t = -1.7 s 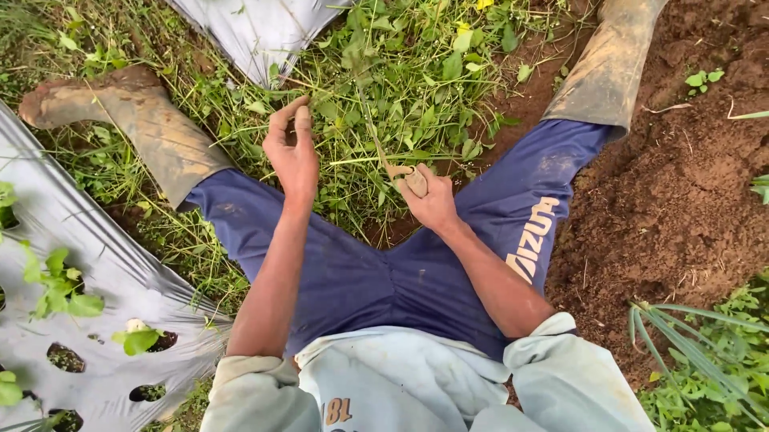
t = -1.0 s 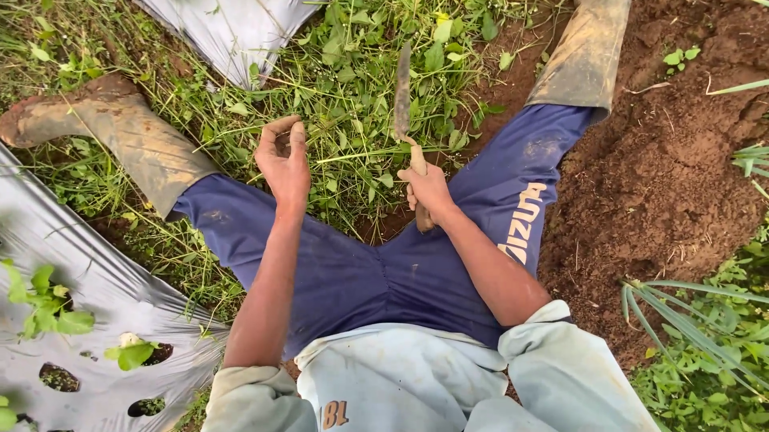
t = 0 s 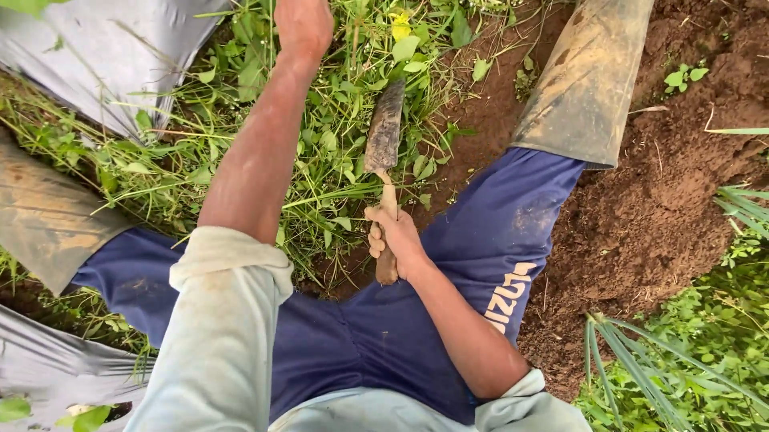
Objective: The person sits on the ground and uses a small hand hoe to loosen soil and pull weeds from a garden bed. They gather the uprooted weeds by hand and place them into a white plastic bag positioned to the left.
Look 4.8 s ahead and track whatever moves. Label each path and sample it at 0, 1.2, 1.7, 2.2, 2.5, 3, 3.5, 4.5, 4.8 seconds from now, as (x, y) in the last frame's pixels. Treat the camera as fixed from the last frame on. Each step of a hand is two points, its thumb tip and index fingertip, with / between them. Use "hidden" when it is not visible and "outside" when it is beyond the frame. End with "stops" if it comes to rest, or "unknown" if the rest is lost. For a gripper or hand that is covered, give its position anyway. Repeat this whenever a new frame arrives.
small hand hoe with wooden handle: (381, 164) (452, 143) (444, 138) (381, 163) (379, 161) (377, 160) (291, 222) (377, 179) (387, 173)
clump of leafy weeds: (336, 30) (372, 81) (323, 73) stops
long green weed stem: hidden hidden (342, 67) (307, 94) (267, 104) (238, 117) (271, 179) (312, 117) (312, 117)
left hand: outside/(321, 3) (361, 78)/(345, 37) (292, 103)/(281, 90) (246, 116)/(247, 116) (206, 123)/(203, 120) (194, 157)/(178, 155) (216, 217)/(212, 216) (271, 197)/(261, 174) (249, 110)/(238, 81)
right hand: (370, 213)/(372, 218) (416, 188)/(418, 196) (414, 187)/(414, 190) (374, 205)/(376, 211) (375, 206)/(377, 209) (372, 209)/(377, 208) (342, 262)/(345, 257) (373, 225)/(376, 231) (379, 214)/(382, 222)

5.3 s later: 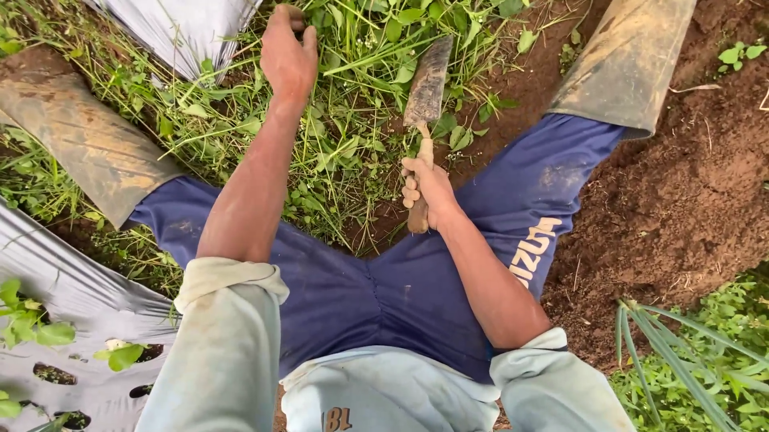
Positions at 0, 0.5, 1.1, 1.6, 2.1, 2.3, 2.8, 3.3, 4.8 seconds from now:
small hand hoe with wooden handle: (419, 121) (414, 125) (401, 127) (393, 150) (379, 130) (382, 149) (385, 136) (385, 128) (396, 170)
thin leafy weed sprig: (324, 30) (303, 56) (268, 77) (332, 106) (335, 97) (330, 105) (331, 123) (315, 124) (324, 130)
left hand: (306, 35)/(301, 22) (277, 77)/(267, 81) (173, 54)/(164, 44) (276, 92)/(268, 88) (283, 108)/(274, 104) (286, 116)/(281, 109) (289, 136)/(289, 130) (275, 142)/(265, 140) (295, 145)/(284, 142)
right hand: (408, 163)/(408, 172) (405, 166)/(407, 175) (403, 175)/(406, 179) (401, 188)/(402, 173) (399, 182)/(404, 177) (401, 186)/(407, 180) (404, 181)/(411, 165) (402, 177)/(405, 170) (394, 204)/(398, 199)

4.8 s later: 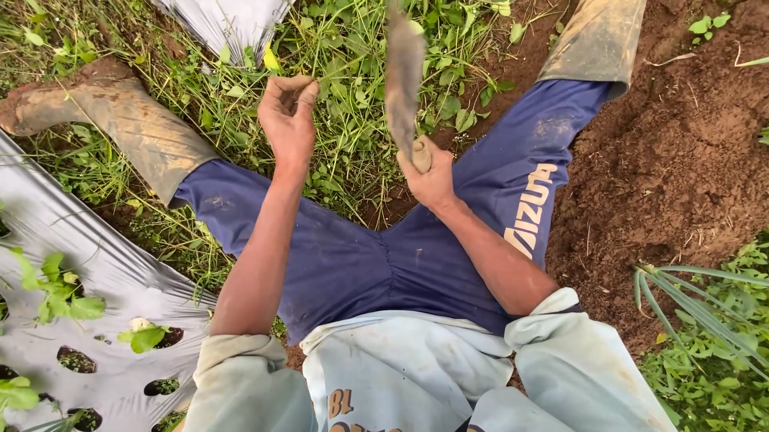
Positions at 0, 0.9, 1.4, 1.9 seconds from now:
small hand hoe with wooden handle: (401, 122) (383, 130) (402, 119) (403, 125)
thin leafy weed sprig: (340, 74) (317, 65) (94, 148) hidden
left hand: (317, 87)/(308, 82) (298, 81)/(290, 78) (101, 158)/(82, 160) (250, 91)/(242, 72)
right hand: (400, 155)/(403, 150) (401, 172)/(404, 168) (409, 160)/(413, 165) (410, 164)/(413, 167)

